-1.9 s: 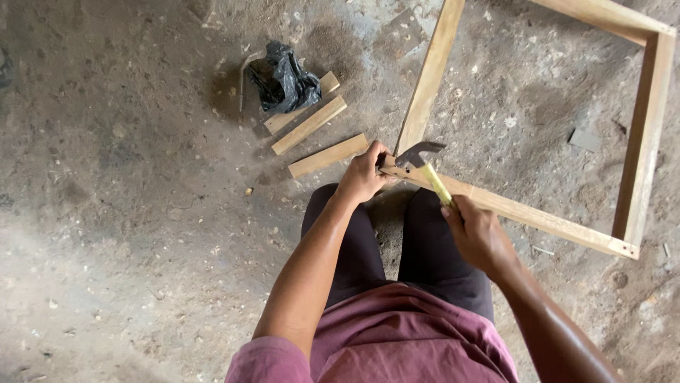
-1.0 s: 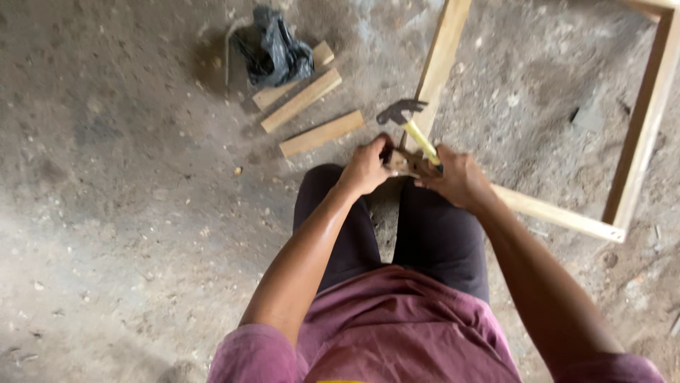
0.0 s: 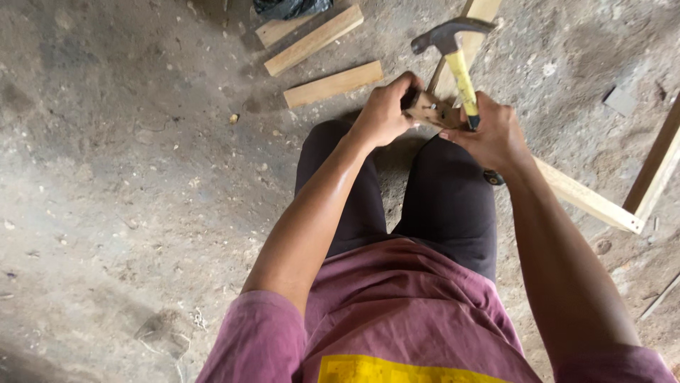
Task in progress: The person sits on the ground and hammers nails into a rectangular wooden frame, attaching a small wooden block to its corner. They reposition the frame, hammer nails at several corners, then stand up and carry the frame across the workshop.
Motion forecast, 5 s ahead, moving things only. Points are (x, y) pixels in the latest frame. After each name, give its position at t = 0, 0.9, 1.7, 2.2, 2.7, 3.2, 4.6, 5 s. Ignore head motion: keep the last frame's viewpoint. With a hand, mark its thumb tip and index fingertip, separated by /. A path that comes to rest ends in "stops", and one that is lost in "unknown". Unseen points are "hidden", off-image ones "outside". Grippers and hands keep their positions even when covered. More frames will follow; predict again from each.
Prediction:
claw hammer with yellow handle: (462, 83) (580, 35) (453, 90) (426, 117) (424, 117) (491, 133) (469, 152) (460, 107)
rectangular wooden frame: (574, 59) outside (603, 75) (563, 80) (564, 82) (571, 81) (570, 80) (573, 75)
left hand: (421, 119)/(418, 90) (511, 113)/(510, 74) (429, 138)/(422, 107) (408, 149)/(399, 124) (399, 131)/(399, 123) (404, 130)/(402, 119) (402, 117)/(404, 111) (403, 115)/(404, 108)
right hand: (444, 136)/(467, 119) (547, 119)/(579, 84) (453, 144)/(474, 129) (424, 161)/(444, 144) (424, 162)/(447, 145) (481, 161)/(485, 167) (468, 180)/(473, 190) (440, 155)/(468, 137)

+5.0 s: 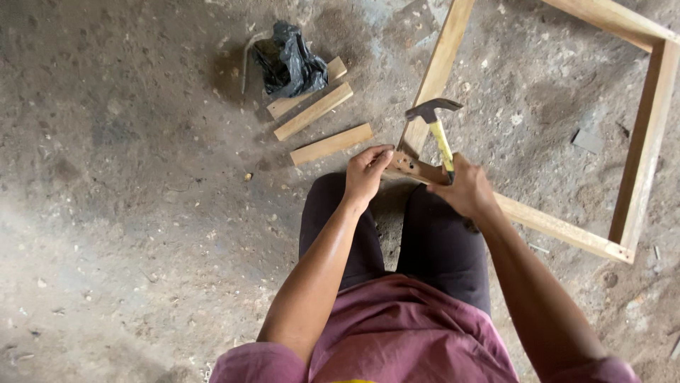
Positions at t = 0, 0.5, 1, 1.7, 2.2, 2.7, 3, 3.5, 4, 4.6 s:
claw hammer with yellow handle: (442, 145) (468, 143) (504, 115) (480, 124) (441, 154) (435, 160) (449, 176) (458, 188) (455, 183) (441, 157)
rectangular wooden frame: (537, 112) (556, 110) (587, 105) (576, 109) (547, 121) (538, 117) (539, 119) (534, 114) (534, 113) (543, 115)
black plastic bag: (290, 64) (290, 64) (290, 64) (290, 64) (290, 64) (290, 64) (290, 64) (291, 80) (288, 80) (286, 74)
left hand: (390, 153)/(391, 148) (409, 181)/(406, 159) (438, 160)/(429, 130) (420, 168)/(414, 138) (396, 184)/(394, 153) (348, 128)/(343, 116) (280, 78)/(283, 70) (303, 103)/(290, 97) (276, 93)/(274, 89) (404, 169)/(401, 166)
right hand: (428, 189)/(453, 172) (453, 190)/(474, 173) (489, 172)/(509, 156) (467, 175)/(484, 163) (431, 198)/(450, 181) (427, 205)/(444, 187) (437, 216)/(448, 195) (443, 228)/(452, 208) (440, 224)/(445, 198) (426, 203)/(444, 187)

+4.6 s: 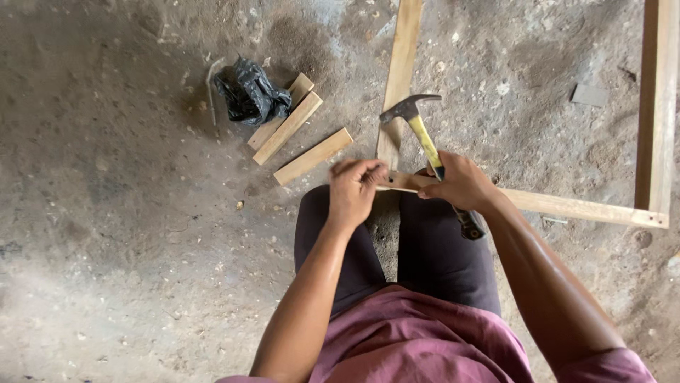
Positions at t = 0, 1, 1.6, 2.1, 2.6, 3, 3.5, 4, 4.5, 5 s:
claw hammer with yellow handle: (427, 145) (417, 143) (426, 145) (429, 172) (444, 188) (458, 190) (423, 197) (427, 140) (486, 76) (498, 65)
rectangular wooden frame: (526, 80) (535, 76) (529, 80) (523, 79) (521, 81) (519, 84) (527, 81) (531, 81) (589, 55) (611, 55)
left hand: (388, 168)/(385, 164) (386, 183)/(380, 169) (382, 186)/(373, 160) (381, 182)/(369, 159) (382, 183)/(370, 163) (383, 185)/(370, 166) (381, 184)/(371, 164) (388, 175)/(372, 143) (423, 158)/(396, 94) (432, 142)/(403, 85)
right hand: (420, 196)/(437, 175) (410, 194)/(425, 174) (425, 177)/(442, 175) (440, 202)/(450, 206) (450, 213)/(462, 222) (455, 207)/(460, 211) (430, 221)/(445, 223) (427, 184)/(442, 163) (479, 154)/(500, 123) (493, 143)/(506, 115)

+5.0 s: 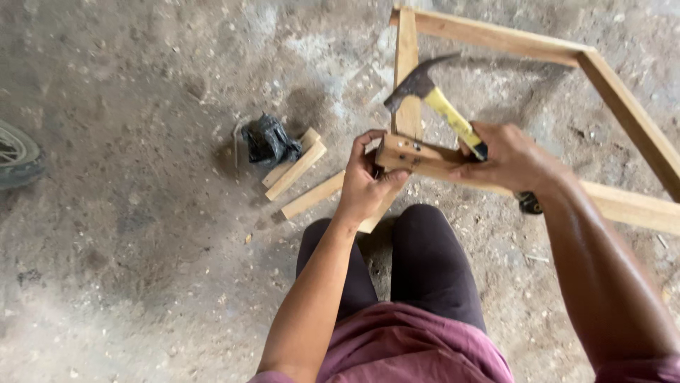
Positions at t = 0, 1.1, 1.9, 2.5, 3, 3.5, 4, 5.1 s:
claw hammer with yellow handle: (455, 120) (427, 144) (435, 99) (424, 60) (407, 81) (404, 85) (402, 100) (402, 108)
rectangular wooden frame: (526, 112) (514, 124) (508, 106) (506, 102) (503, 117) (499, 121) (496, 124) (498, 128)
left hand: (408, 173)/(386, 133) (376, 177)/(371, 163) (381, 207)/(374, 186) (342, 182)/(344, 161) (344, 140)/(355, 136) (343, 143)/(355, 139) (368, 167)/(370, 161) (344, 168)/(345, 160)
right hand: (458, 176)/(467, 157) (425, 197)/(442, 176) (433, 155)/(450, 137) (425, 129)/(439, 100) (410, 140)/(428, 113) (409, 145)/(427, 120) (409, 161)/(429, 133) (409, 170)/(427, 145)

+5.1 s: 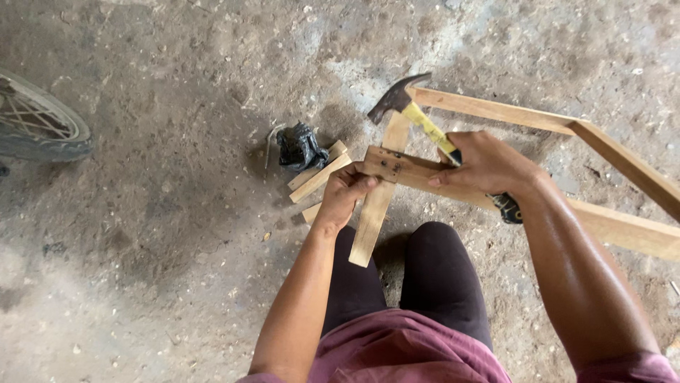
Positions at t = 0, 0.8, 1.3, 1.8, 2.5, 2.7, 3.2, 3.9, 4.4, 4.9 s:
claw hammer with yellow handle: (432, 131) (440, 127) (523, 199) (456, 211) (474, 223) (482, 230) (477, 231) (426, 230) (459, 238) (423, 245)
rectangular wooden frame: (521, 157) (505, 161) (496, 158) (487, 155) (510, 167) (517, 167) (513, 170) (511, 167) (505, 166) (505, 168)
left hand: (373, 180)/(374, 173) (374, 178)/(367, 168) (366, 202)/(360, 174) (365, 213)/(363, 190) (389, 218)/(378, 197) (397, 224)/(388, 203) (386, 228)/(379, 208) (388, 226)/(382, 206) (395, 232)/(388, 211) (396, 230)/(389, 212)
right hand: (434, 187)/(453, 167) (436, 177)/(453, 164) (516, 221)/(516, 233) (444, 239)/(449, 240) (467, 261)/(482, 253) (474, 264)/(487, 256) (471, 263)/(488, 254) (438, 247)/(446, 239) (452, 251)/(458, 243) (434, 257)/(451, 258)

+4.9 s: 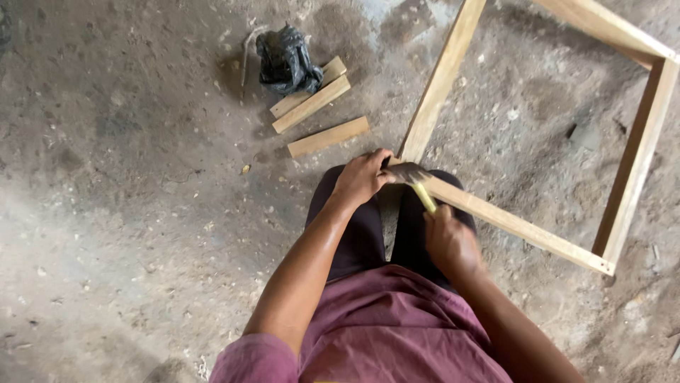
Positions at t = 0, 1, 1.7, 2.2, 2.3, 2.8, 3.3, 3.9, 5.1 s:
claw hammer with yellow handle: (425, 198) (441, 193) (462, 190) (474, 198) (450, 200) (435, 198) (435, 197) (439, 196) (475, 120)
rectangular wooden frame: (540, 117) (547, 119) (541, 117) (543, 117) (539, 117) (540, 121) (543, 116) (545, 114) (569, 109)
left hand: (395, 177)/(390, 155) (400, 181)/(391, 155) (402, 177)/(391, 152) (400, 179)/(389, 150) (399, 177)/(388, 150) (400, 181)/(389, 157) (398, 179)/(387, 154) (400, 174)/(391, 149) (407, 162)/(386, 144)
right hand: (436, 212)/(454, 214) (444, 211)/(454, 219) (456, 214)/(467, 215) (463, 218)/(470, 225) (449, 215)/(463, 214) (437, 212)/(449, 218) (435, 216)/(448, 218) (438, 211)/(451, 214) (451, 166)/(470, 147)

